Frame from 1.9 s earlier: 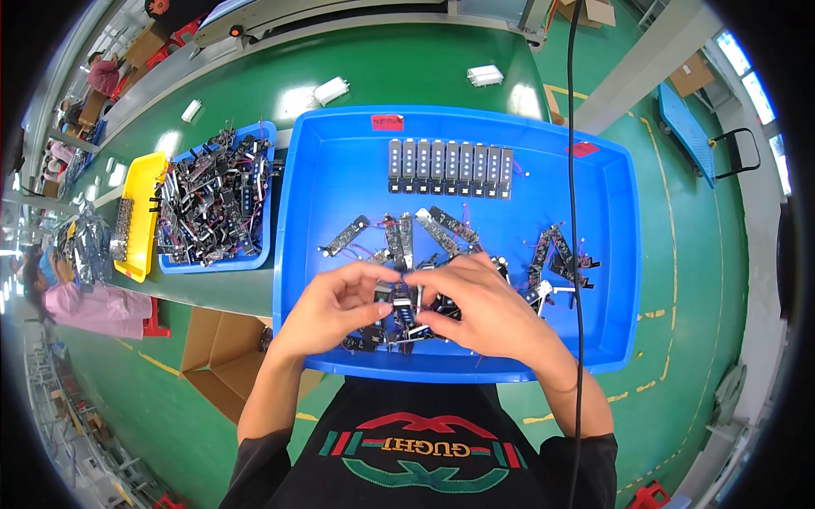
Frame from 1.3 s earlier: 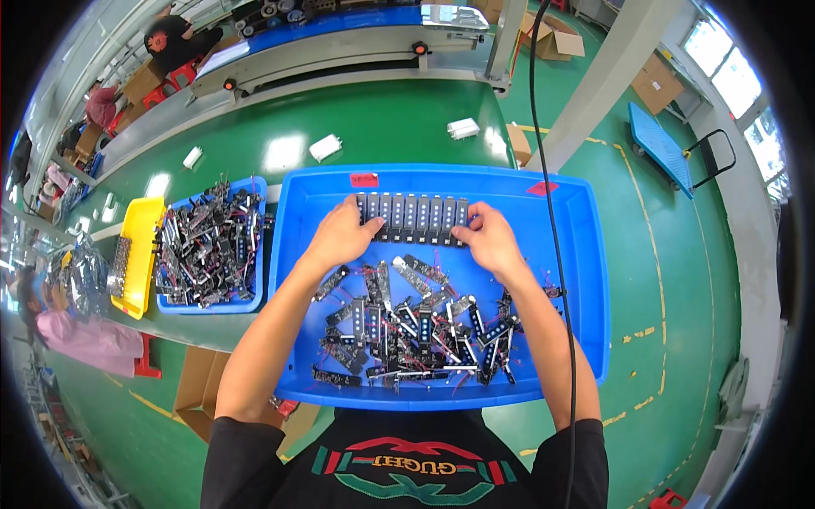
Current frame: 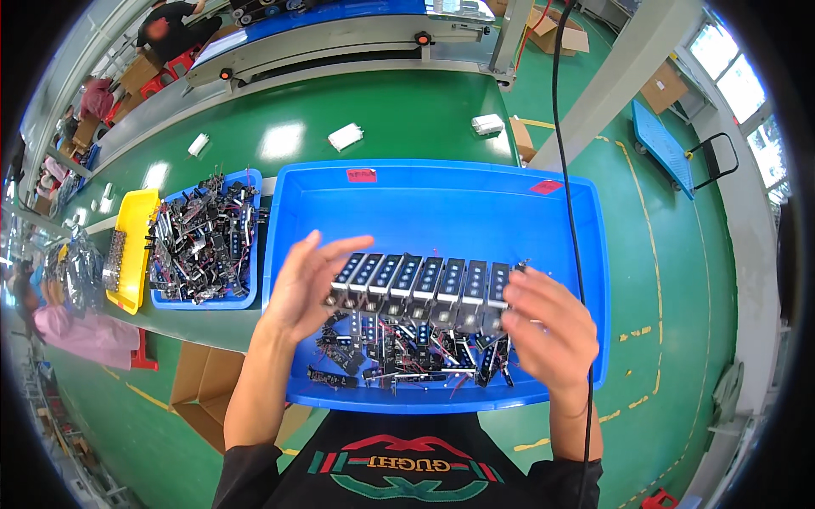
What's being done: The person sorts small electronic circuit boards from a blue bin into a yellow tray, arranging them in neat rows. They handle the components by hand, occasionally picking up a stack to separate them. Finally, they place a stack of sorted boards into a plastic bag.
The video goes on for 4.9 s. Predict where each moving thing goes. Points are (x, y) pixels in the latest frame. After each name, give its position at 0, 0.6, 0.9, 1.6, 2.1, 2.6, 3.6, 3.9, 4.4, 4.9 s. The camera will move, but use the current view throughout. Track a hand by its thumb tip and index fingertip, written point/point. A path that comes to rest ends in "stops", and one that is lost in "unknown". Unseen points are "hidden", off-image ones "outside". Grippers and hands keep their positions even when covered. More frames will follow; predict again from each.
panel of black circuit boards: (420, 290) (428, 283) (424, 286) (428, 294) (427, 298) (430, 299) (422, 309) (430, 309) (433, 312) (430, 301)
left hand: (326, 238)/(372, 243) (364, 289)/(355, 234) (377, 295)/(359, 242) (386, 303)/(365, 248) (392, 310)/(371, 259) (397, 313)/(380, 262) (409, 323)/(402, 284) (410, 321)/(408, 279) (416, 324)/(408, 277) (406, 324)/(411, 279)
right hand: (503, 322)/(503, 314) (493, 293)/(489, 285) (487, 288)/(487, 295) (472, 295)/(487, 271) (461, 296)/(476, 273) (451, 305)/(468, 278) (432, 317)/(453, 273) (445, 318)/(464, 285) (438, 326)/(460, 292) (428, 317)/(460, 258)

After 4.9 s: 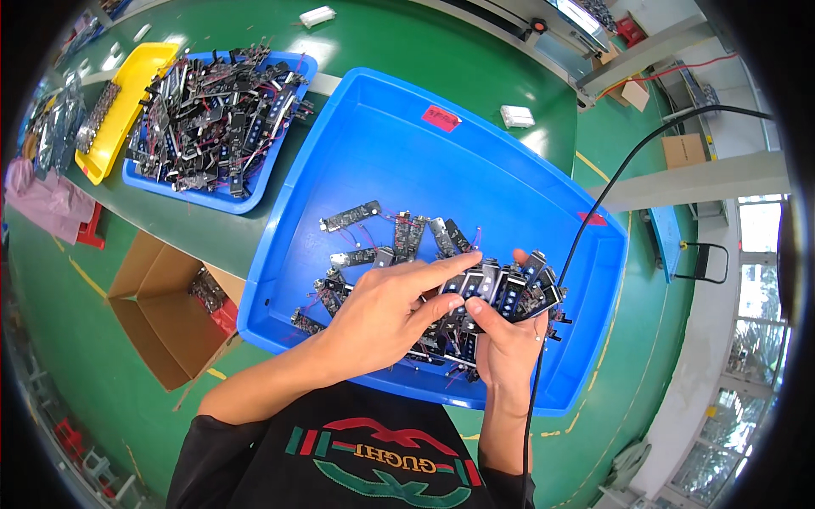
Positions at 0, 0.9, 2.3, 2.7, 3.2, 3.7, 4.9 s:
panel of black circuit boards: (497, 291) (428, 254) hidden hidden hidden hidden hidden
panel of black circuit boards: (98, 117) (98, 117) (98, 124) (399, 298) (482, 275) (474, 280) (473, 286)
left hand: (448, 302)/(471, 256) (385, 244)/(387, 211) (84, 134)/(90, 134) (307, 241)/(329, 248) (430, 293)/(444, 237) (439, 303)/(449, 251) (439, 310)/(450, 258)
right hand: (470, 302)/(516, 253) (492, 286)/(517, 250) (555, 325)/(568, 316) (528, 318)/(551, 253) (549, 279)/(554, 277) (534, 286)/(546, 281) (513, 282)/(517, 275)

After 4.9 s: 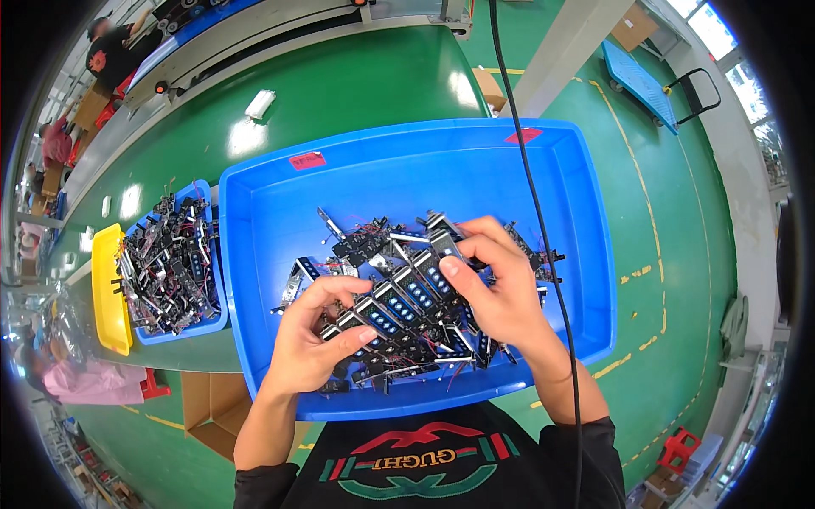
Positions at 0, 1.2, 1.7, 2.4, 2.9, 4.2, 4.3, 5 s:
panel of black circuit boards: (395, 300) (397, 299) (480, 308) (402, 324) (393, 292) hidden hidden hidden
left hand: (378, 336)/(366, 285) (377, 324)/(362, 283) (374, 317)/(358, 279) (381, 320)/(376, 269) (385, 318)/(368, 270) (224, 435)/(218, 430) (240, 435)/(233, 433) (282, 360)/(274, 358)
right hand: (440, 272)/(445, 259) (412, 298)/(429, 269) (409, 311)/(421, 286) (410, 318)/(416, 286) (405, 313)/(411, 273) (465, 299)/(437, 245) (463, 303)/(442, 246) (588, 311)/(608, 263)

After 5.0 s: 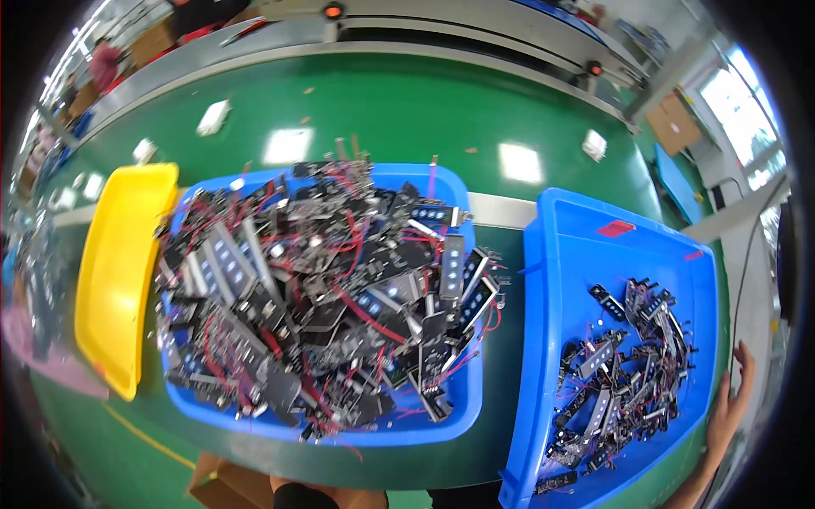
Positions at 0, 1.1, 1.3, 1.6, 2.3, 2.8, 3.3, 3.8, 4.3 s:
left hand: (309, 415)/(297, 409) (336, 405)/(326, 400) (336, 407)/(326, 402) (331, 425)/(323, 419) outside unknown
right hand: (728, 375)/(743, 345) (700, 376)/(708, 346) (697, 374)/(704, 344) (697, 376)/(699, 356) (666, 451)/(670, 443) outside outside outside (556, 477)/(542, 494)

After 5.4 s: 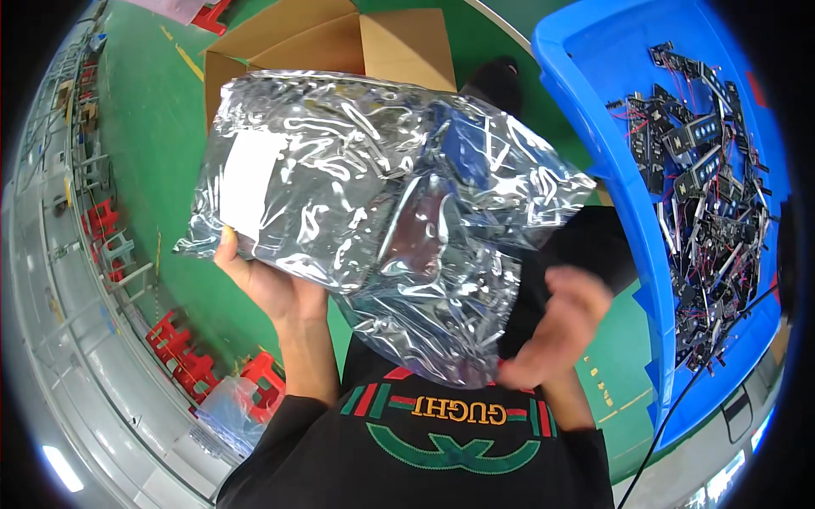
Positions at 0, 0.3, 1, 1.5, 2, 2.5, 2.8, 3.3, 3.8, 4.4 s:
silver anti-static bag of circuit boards: (369, 204) (422, 276) (511, 271) (490, 243) (477, 244) (568, 282) (492, 260) (518, 247) (486, 274) (491, 278)
torn scrap of silver plastic: hidden hidden hidden hidden hidden hidden hidden (367, 170) (232, 121) (308, 64)
left hand: (220, 232)/(254, 183) (295, 257)/(298, 224) (393, 192)/(395, 156) (348, 120)/(352, 104) (358, 163)/(359, 145) (387, 184)/(398, 130) (387, 185)/(394, 169) (362, 115)/(375, 141) (218, 99)/(235, 107) (404, 270)/(367, 284)
right hand: (511, 327)/(541, 283) (532, 416)/(527, 376) (596, 348)/(575, 326) (606, 298)/(588, 271) (610, 274)/(619, 257) (397, 238)/(427, 191) (406, 223)/(425, 209) (401, 242)/(408, 245) (456, 338)/(491, 331) (448, 354)/(466, 348)

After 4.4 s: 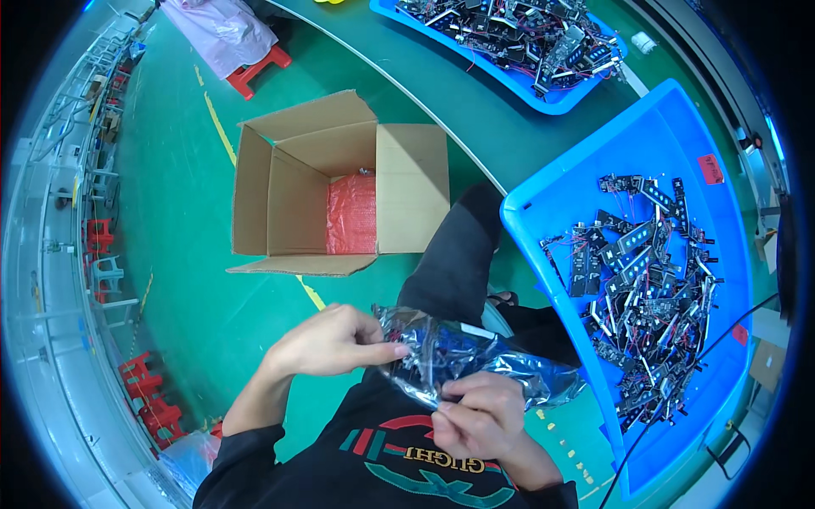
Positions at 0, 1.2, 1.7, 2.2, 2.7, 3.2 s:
silver anti-static bag of circuit boards: (465, 360) (412, 344) (413, 338) (418, 359) (425, 370) (422, 364)
left hand: (400, 353)/(368, 362) (304, 306)/(315, 323) (350, 322)/(380, 294) (403, 310)/(402, 278) (410, 312)/(413, 302) (361, 271)/(382, 264)
right hand: (431, 411)/(445, 406) (498, 359)/(488, 370) (501, 373)/(491, 380) (460, 403)/(476, 400) (450, 330)/(470, 343) (482, 325)/(482, 333)

